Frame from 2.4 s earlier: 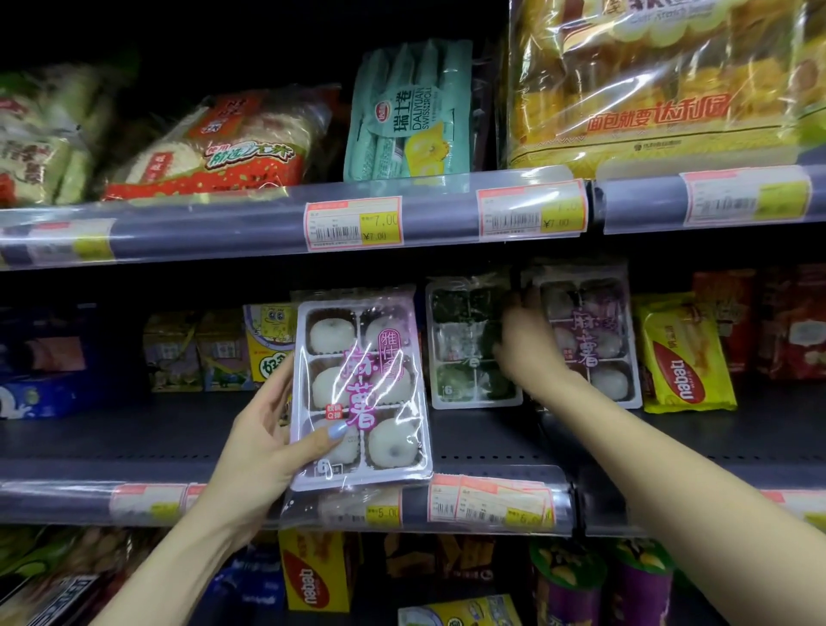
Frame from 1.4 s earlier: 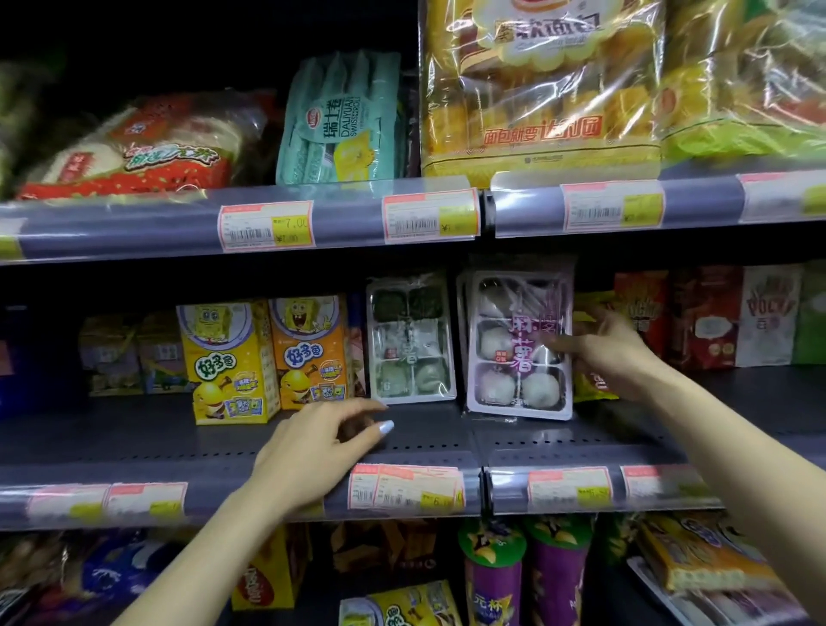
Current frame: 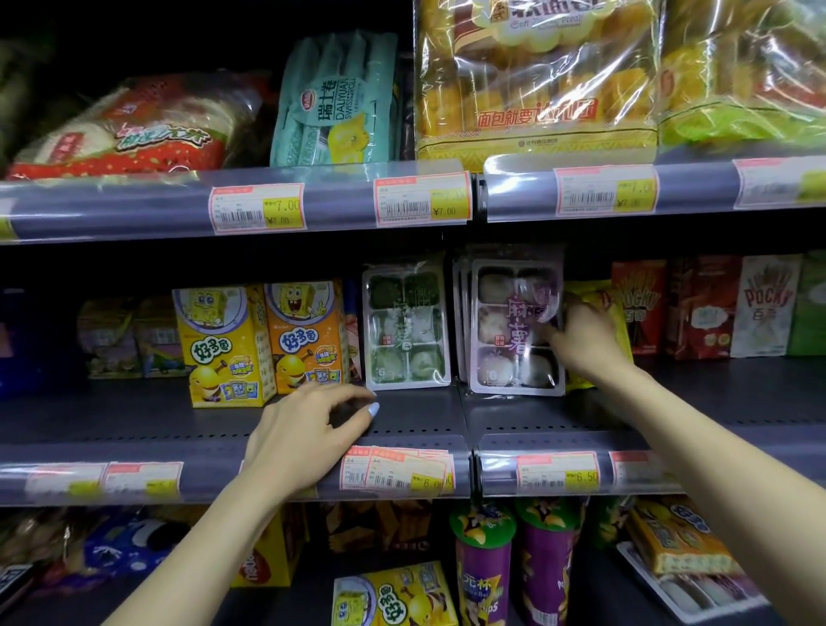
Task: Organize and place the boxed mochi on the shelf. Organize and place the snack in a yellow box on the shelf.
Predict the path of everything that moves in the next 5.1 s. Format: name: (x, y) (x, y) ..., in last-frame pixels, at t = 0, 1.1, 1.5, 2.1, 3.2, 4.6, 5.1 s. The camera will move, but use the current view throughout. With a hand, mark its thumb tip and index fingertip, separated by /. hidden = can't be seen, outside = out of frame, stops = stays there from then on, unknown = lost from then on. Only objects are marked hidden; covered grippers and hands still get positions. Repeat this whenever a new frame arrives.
yellow SpongeBob snack box: (394, 599) (394, 599) (394, 616) (400, 613) (406, 573) (420, 579) (422, 585)
orange SpongeBob snack box: (684, 537) (684, 537) (684, 537) (684, 537) (702, 534) (702, 533) (743, 549)
left hand: (377, 400)/(378, 390) (331, 617)/(324, 568) (375, 607)/(324, 579) (400, 623)/(351, 615) (403, 557)/(353, 516) (423, 583)/(403, 543) (431, 600)/(411, 556)
right hand: (534, 319)/(548, 310) (453, 527)/(452, 507) (528, 613)/(528, 597) (640, 589)/(662, 594) (660, 518)/(682, 563) (688, 556)/(706, 545) (728, 599)/(737, 566)

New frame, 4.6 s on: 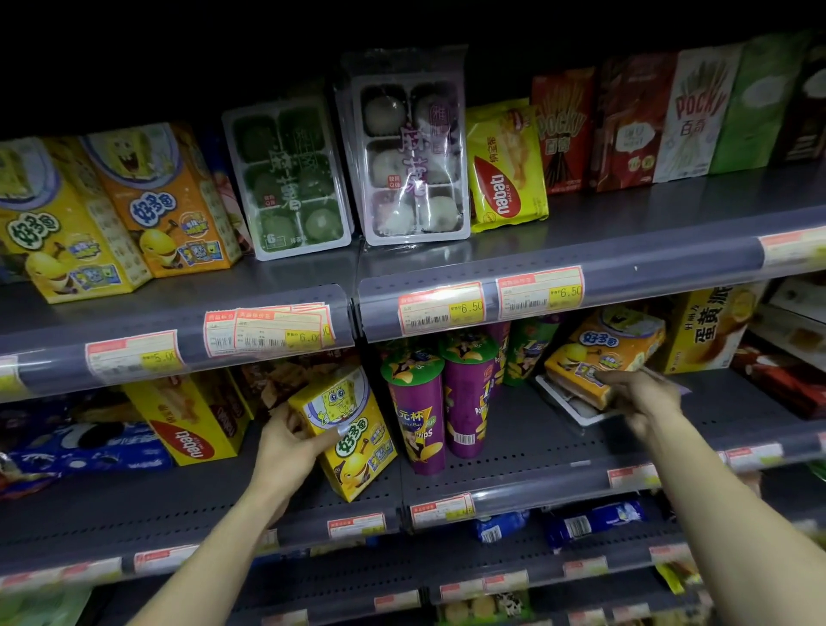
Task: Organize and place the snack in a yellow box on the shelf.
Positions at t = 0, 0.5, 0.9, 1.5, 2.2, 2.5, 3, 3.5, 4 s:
yellow SpongeBob snack box: (343, 430) (344, 435) (334, 428) (330, 442) (212, 491) (47, 453) outside outside outside
orange SpongeBob snack box: (604, 354) (633, 358) (618, 376) (539, 419) (406, 425) (340, 365) (221, 198) (227, 205) (235, 217)
left hand: (346, 432)/(323, 403) (354, 444)/(331, 412) (339, 434)/(319, 400) (328, 447)/(318, 408) (186, 502)/(247, 411) outside/(128, 365) outside outside outside
right hand: (591, 375)/(609, 364) (616, 401)/(629, 375) (633, 433)/(613, 380) (567, 495)/(532, 412) (425, 496)/(390, 403) (330, 441)/(309, 358) (153, 240)/(178, 205) (183, 239)/(199, 199) (190, 252)/(215, 212)

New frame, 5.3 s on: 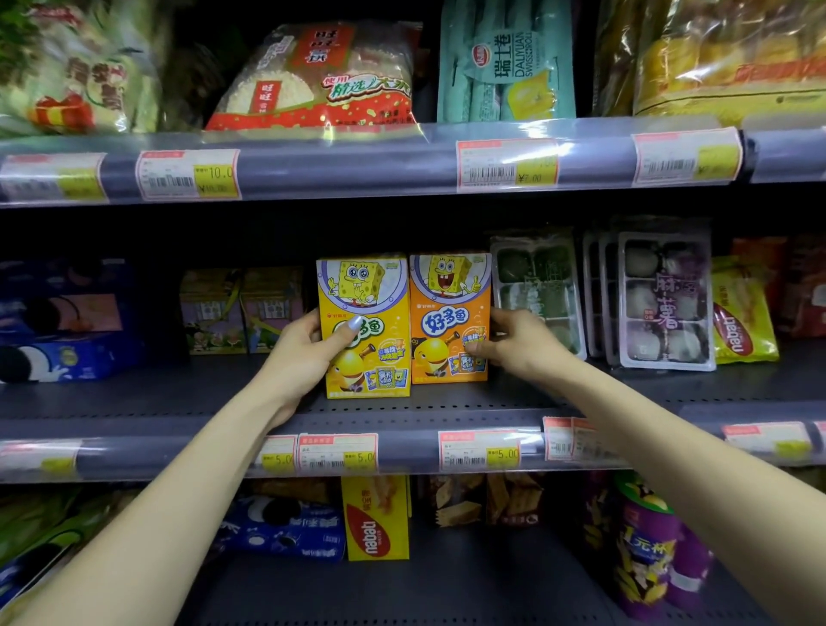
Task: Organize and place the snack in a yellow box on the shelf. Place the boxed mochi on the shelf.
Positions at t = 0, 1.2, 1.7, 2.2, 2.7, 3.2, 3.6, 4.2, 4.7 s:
yellow SpongeBob snack box: (365, 327) (342, 329) stops
orange SpongeBob snack box: (450, 318) (480, 324) stops
left hand: (358, 322)/(359, 311) (690, 544)/(712, 538) outside outside/(797, 535) outside/(814, 532) (812, 617)/(759, 586) outside/(761, 620) outside (818, 424)/(729, 377)
right hand: (462, 347)/(465, 321) (789, 454)/(788, 448) outside outside outside/(821, 539) outside outside outside outside

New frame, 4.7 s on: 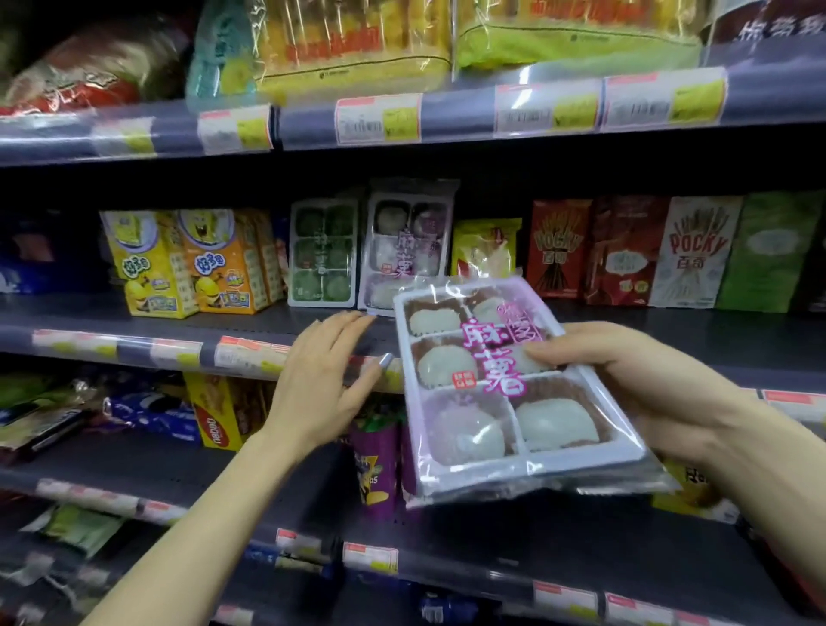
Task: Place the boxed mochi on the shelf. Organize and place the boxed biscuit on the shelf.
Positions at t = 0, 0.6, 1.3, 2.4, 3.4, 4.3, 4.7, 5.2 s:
purple mochi tray: (506, 381) (447, 254) (408, 261) (401, 261) stops
red VINA biscuit box: outside outside outside outside outside outside (808, 537) (804, 540)
left hand: (381, 355)/(371, 319) (366, 343)/(365, 332) (365, 336)/(364, 324) (370, 346)/(368, 325) (694, 542)/(684, 510) outside (809, 508)/(776, 502) (808, 520)/(765, 507)
right hand: (525, 368)/(495, 375) (455, 258)/(471, 240) (418, 262)/(435, 246) (438, 266)/(461, 248) (730, 524)/(731, 519) outside outside outside

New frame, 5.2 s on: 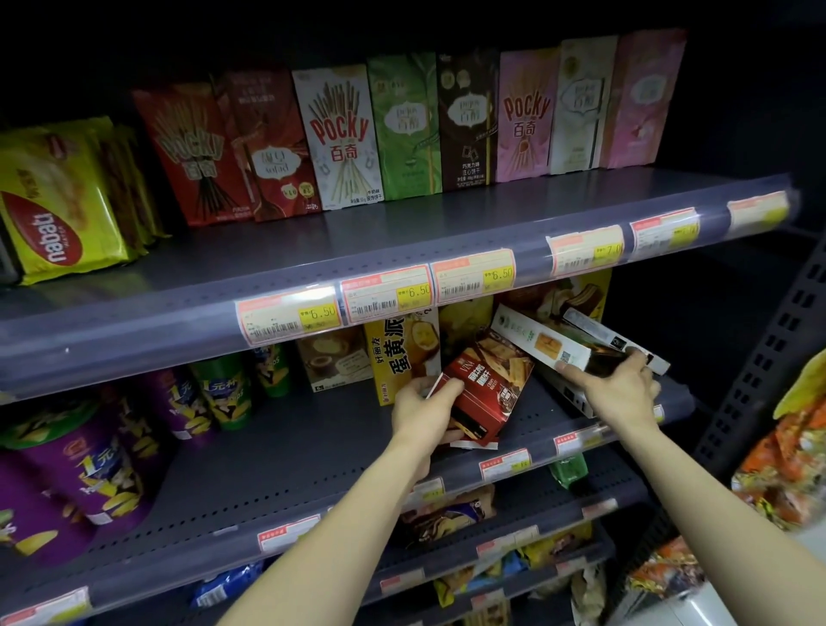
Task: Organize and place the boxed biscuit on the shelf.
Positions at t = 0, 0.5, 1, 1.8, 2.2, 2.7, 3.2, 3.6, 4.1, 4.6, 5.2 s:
red VINA biscuit box: (481, 386) (482, 393) (449, 410) (320, 482) (193, 537) outside outside outside outside outside outside
green and white VINA biscuit box: (552, 342) (558, 346) (557, 351) (451, 390) (366, 417) (193, 461) (89, 493) (27, 546) outside outside outside
left hand: (461, 376)/(443, 375) (460, 385)/(440, 383) (412, 405)/(401, 399) (280, 464)/(283, 452) (133, 503)/(141, 489) outside outside outside outside outside outside
right hand: (557, 361)/(626, 355) (560, 359)/(635, 350) (574, 373)/(636, 348) (472, 437)/(532, 377) (391, 455)/(449, 364) (231, 459)/(247, 414) (106, 502)/(121, 448) (37, 590)/(56, 506) outside outside outside

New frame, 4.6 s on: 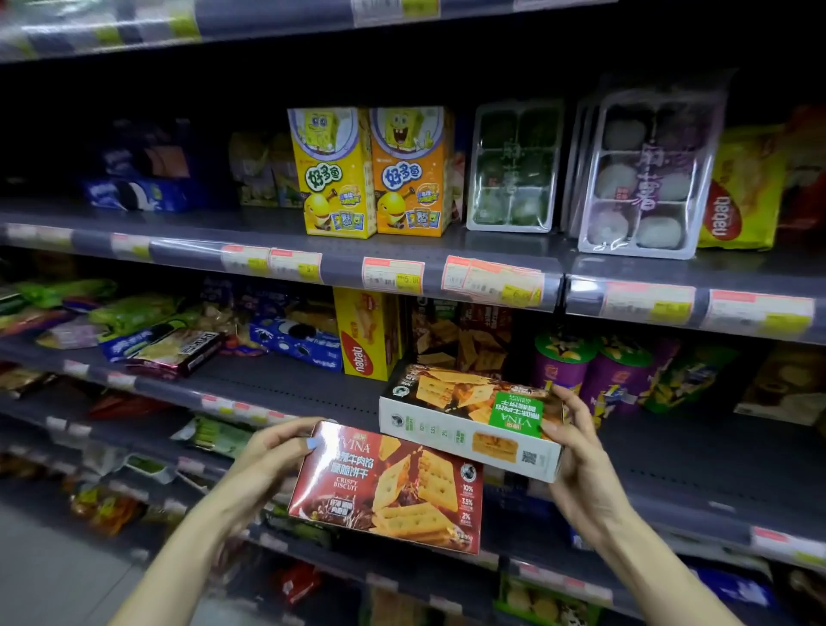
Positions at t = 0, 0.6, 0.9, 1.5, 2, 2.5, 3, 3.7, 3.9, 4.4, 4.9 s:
red VINA biscuit box: (387, 488) (361, 398) (359, 389) (381, 379) (394, 387) (396, 366) (411, 359) (423, 358) (422, 355) (424, 348) (428, 348)
green and white VINA biscuit box: (471, 418) (437, 374) (434, 379) (442, 387) (459, 392) (455, 389) (468, 377) (479, 373) (479, 369) (480, 360) (483, 359)
left hand: (323, 453)/(335, 427) (314, 366)/(323, 358) (319, 362)/(326, 355) (350, 393)/(351, 386) (377, 380)/(370, 388) (372, 390)/(378, 394) (389, 385)/(389, 363) (415, 386)/(413, 363) (418, 394)/(404, 345) (430, 389)/(416, 343) (436, 379)/(419, 341)
right hand: (538, 428)/(543, 387) (472, 399)/(477, 377) (445, 414)/(452, 392) (423, 428)/(444, 412) (444, 430)/(463, 419) (451, 420)/(463, 412) (460, 407)/(489, 379) (476, 404)/(502, 372) (477, 400)/(505, 370) (477, 387)/(508, 362) (477, 379)/(508, 359)

